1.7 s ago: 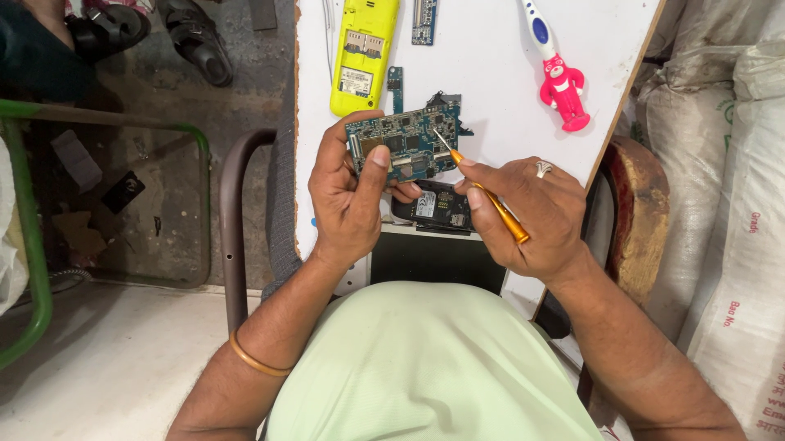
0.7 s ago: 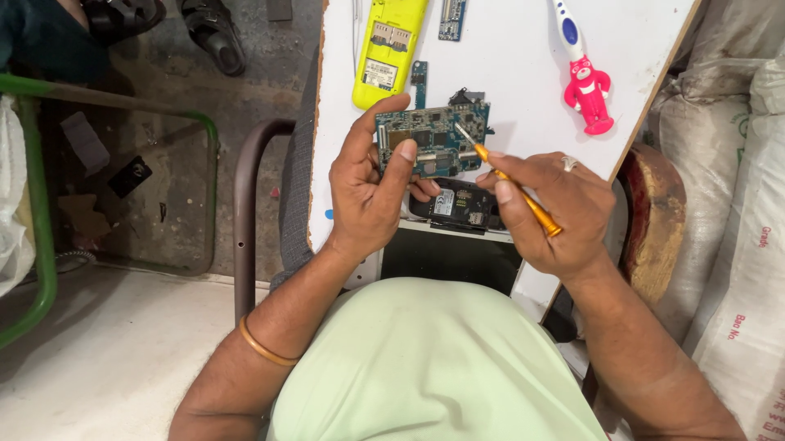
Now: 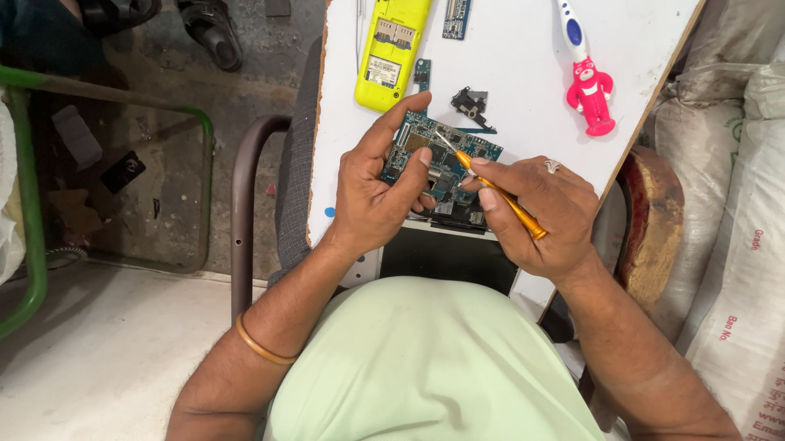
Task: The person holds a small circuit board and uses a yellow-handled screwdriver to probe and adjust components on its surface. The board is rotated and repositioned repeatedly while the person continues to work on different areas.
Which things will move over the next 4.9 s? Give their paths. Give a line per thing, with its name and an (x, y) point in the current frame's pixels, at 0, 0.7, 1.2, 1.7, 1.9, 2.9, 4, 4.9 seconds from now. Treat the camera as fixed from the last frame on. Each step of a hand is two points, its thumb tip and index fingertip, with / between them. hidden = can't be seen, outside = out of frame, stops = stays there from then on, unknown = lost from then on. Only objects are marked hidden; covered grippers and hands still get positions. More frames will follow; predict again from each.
blue-green rectangular circuit board: (442, 159) (443, 161) (447, 164) (451, 168) (452, 168) (451, 173) (434, 154) (435, 153)
yellow-handled screwdriver: (494, 187) (493, 193) (494, 188) (486, 189) (488, 191) (491, 188) (514, 180) (499, 187)
left hand: (426, 153)/(425, 96) (427, 154)/(425, 101) (430, 155)/(428, 99) (437, 161)/(440, 110) (435, 160)/(439, 111) (432, 163)/(439, 119) (414, 149)/(414, 105) (414, 148)/(413, 106)
right hand: (484, 185)/(478, 162) (483, 189)/(475, 168) (484, 185)/(478, 163) (476, 188)/(470, 165) (477, 189)/(470, 168) (482, 184)/(474, 163) (500, 174)/(494, 152) (489, 181)/(481, 162)

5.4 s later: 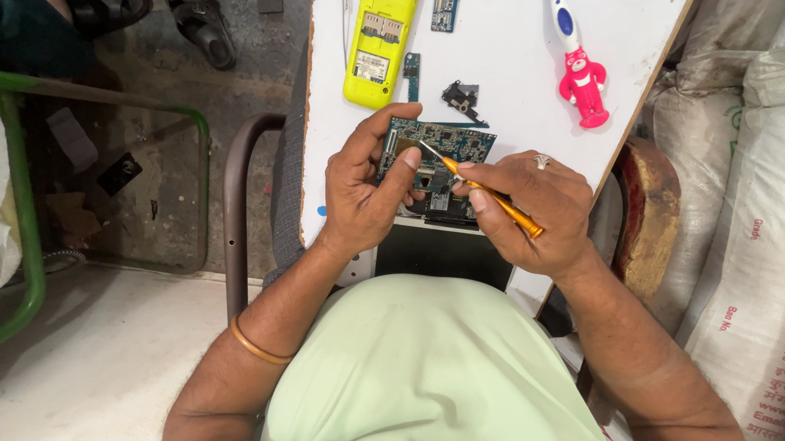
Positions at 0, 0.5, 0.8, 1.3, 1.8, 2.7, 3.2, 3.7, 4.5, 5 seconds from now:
blue-green rectangular circuit board: (435, 158) (424, 150) (424, 151) (419, 145) (419, 145) (416, 143) (412, 136) (416, 139) (408, 132) (412, 133)
yellow-handled screwdriver: (485, 191) (517, 181) (511, 176) (504, 181) (508, 183) (512, 182) (535, 177) (519, 183) (517, 189) (526, 176)
left hand: (412, 154)/(411, 107) (402, 146)/(399, 104) (403, 146)/(400, 105) (396, 143)/(391, 102) (395, 143)/(390, 101) (391, 140)/(386, 98) (388, 137)/(380, 93) (390, 137)/(383, 87) (383, 127)/(373, 77) (388, 129)/(376, 83)
right hand: (474, 186)/(465, 168) (503, 172)/(497, 154) (499, 171)/(493, 148) (493, 173)/(485, 155) (497, 176)/(491, 160) (500, 172)/(495, 157) (520, 165)/(518, 149) (509, 175)/(501, 157) (508, 183)/(498, 164) (516, 169)/(512, 150)

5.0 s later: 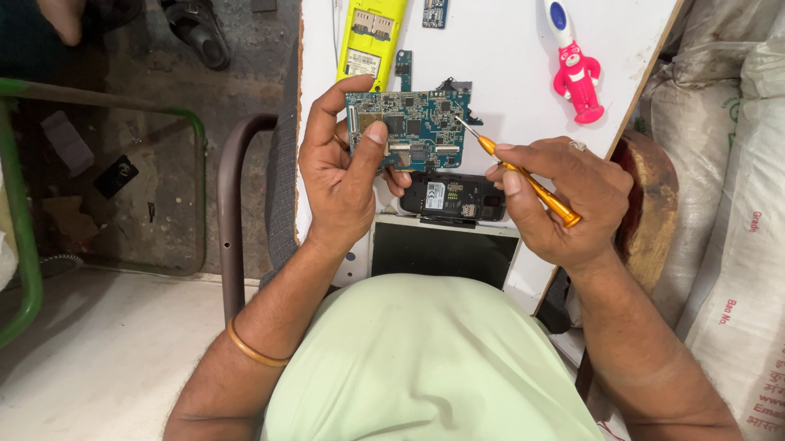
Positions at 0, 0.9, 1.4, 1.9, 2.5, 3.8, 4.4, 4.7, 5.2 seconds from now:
yellow-handled screwdriver: (521, 173) (489, 185) (511, 178) (502, 182) (501, 184) (532, 171) stops
left hand: (380, 128)/(368, 80) (392, 135)/(360, 122) (396, 135)/(364, 118) (404, 138)/(370, 120) (404, 139)/(371, 119) (398, 137)/(366, 115) stops
right hand: (511, 165)/(506, 146) (481, 182)/(474, 163) (498, 173)/(492, 155) (487, 174)/(483, 158) (488, 178)/(480, 163) (516, 162)/(512, 147) (513, 166)/(511, 150) (512, 164)/(509, 148) (513, 160)/(512, 141)

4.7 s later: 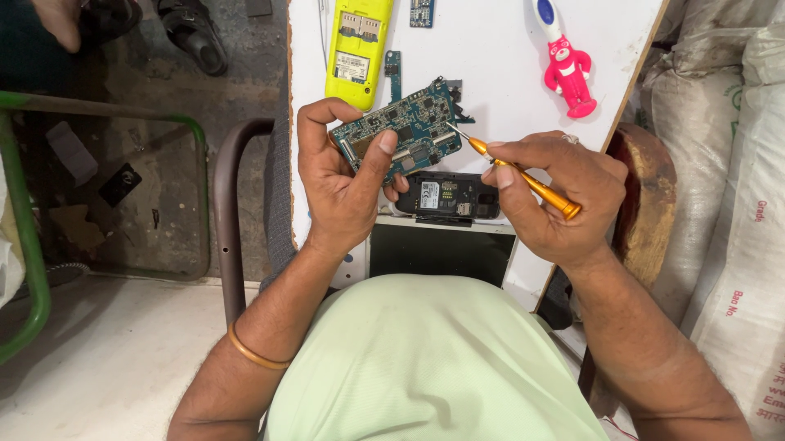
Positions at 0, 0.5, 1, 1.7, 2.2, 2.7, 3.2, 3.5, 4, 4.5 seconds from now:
blue-green rectangular circuit board: (400, 131) (399, 132) (399, 133) (404, 142) (400, 131) (401, 131) (404, 139) (411, 143) (413, 143) (422, 146)
yellow-handled screwdriver: (516, 170) (519, 168) (520, 169) (518, 162) (517, 165) (506, 173) (491, 178) (493, 171) (495, 170) (483, 177)
left hand: (388, 138)/(354, 116) (387, 139)/(354, 117) (387, 139)/(354, 117) (397, 144)/(365, 120) (389, 137)/(355, 114) (391, 137)/(357, 115) (397, 142)/(365, 116) (402, 146)/(373, 118) (404, 147)/(388, 112) (390, 143)/(396, 107)
right hand: (501, 163)/(498, 148) (503, 159)/(500, 140) (506, 160)/(503, 142) (504, 157)/(501, 138) (504, 159)/(500, 139) (492, 166)/(490, 151) (478, 173)/(475, 156) (483, 167)/(475, 145) (485, 168)/(480, 143) (473, 174)/(468, 153)

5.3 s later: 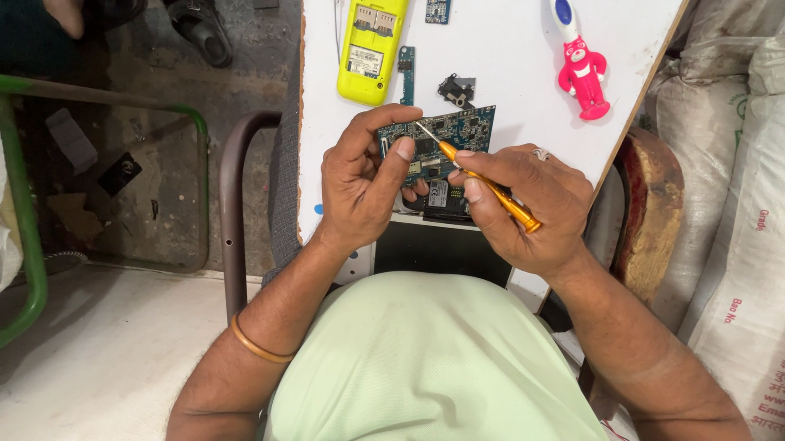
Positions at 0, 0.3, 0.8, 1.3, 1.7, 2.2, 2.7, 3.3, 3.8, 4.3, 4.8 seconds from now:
blue-green rectangular circuit board: (437, 146) (437, 145) (433, 143) (430, 140) (436, 143) (431, 136) (432, 135) (438, 145) (436, 143) (432, 141) (431, 125)
yellow-handled screwdriver: (481, 178) (490, 176) (504, 171) (519, 163) (479, 178) (473, 192) (477, 195) (480, 182) (496, 174) (517, 167) (533, 159)
left hand: (407, 145)/(413, 113) (409, 145)/(415, 114) (405, 144)/(411, 113) (401, 141)/(409, 112) (398, 140)/(415, 105) (390, 134)/(405, 97) (391, 134)/(409, 102) (399, 140)/(420, 113) (396, 139)/(416, 112) (391, 137)/(411, 110) (367, 122)/(402, 89)
right hand: (473, 174)/(468, 153) (479, 173)/(474, 152) (492, 165)/(490, 146) (509, 156)/(503, 139) (470, 174)/(465, 151) (464, 186)/(453, 168) (466, 191)/(455, 173) (471, 179)/(463, 159) (486, 171)/(481, 150) (506, 162)/(502, 142) (528, 155)/(522, 138)

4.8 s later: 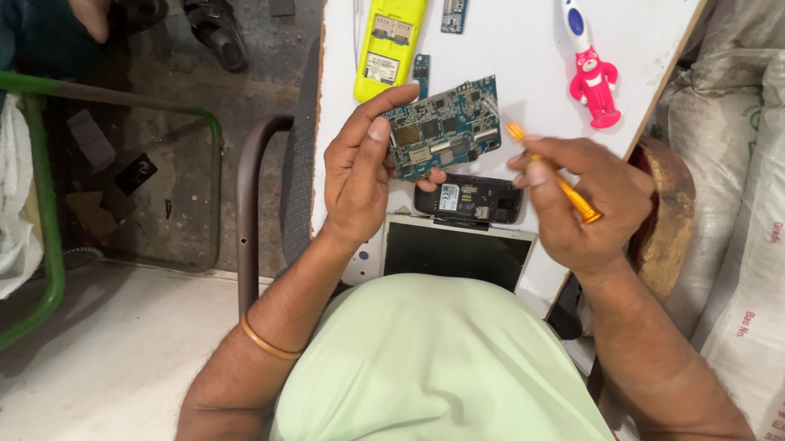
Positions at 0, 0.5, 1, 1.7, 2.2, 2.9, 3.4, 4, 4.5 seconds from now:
blue-green rectangular circuit board: (443, 127) (454, 148) (462, 140) (465, 140) (465, 144) (462, 150) (469, 145) (475, 152) (458, 136)
yellow-handled screwdriver: (545, 163) (530, 129) (544, 119) (548, 112) (545, 113) (543, 120) (549, 113) (546, 121) (555, 99)
left hand: (380, 123)/(415, 92) (418, 159)/(425, 95) (428, 160)/(426, 97) (455, 195)/(412, 80) (460, 203)/(415, 89) (458, 211)/(425, 121) (458, 193)/(427, 115) (459, 198)/(434, 121) (450, 194)/(415, 99)
right hand: (539, 159)/(534, 142) (499, 166)/(512, 139) (511, 158)/(528, 132) (518, 155)/(535, 127) (518, 156)/(533, 127) (514, 162)/(529, 135) (494, 175)/(534, 134) (484, 173)/(531, 147) (530, 149)/(550, 126)

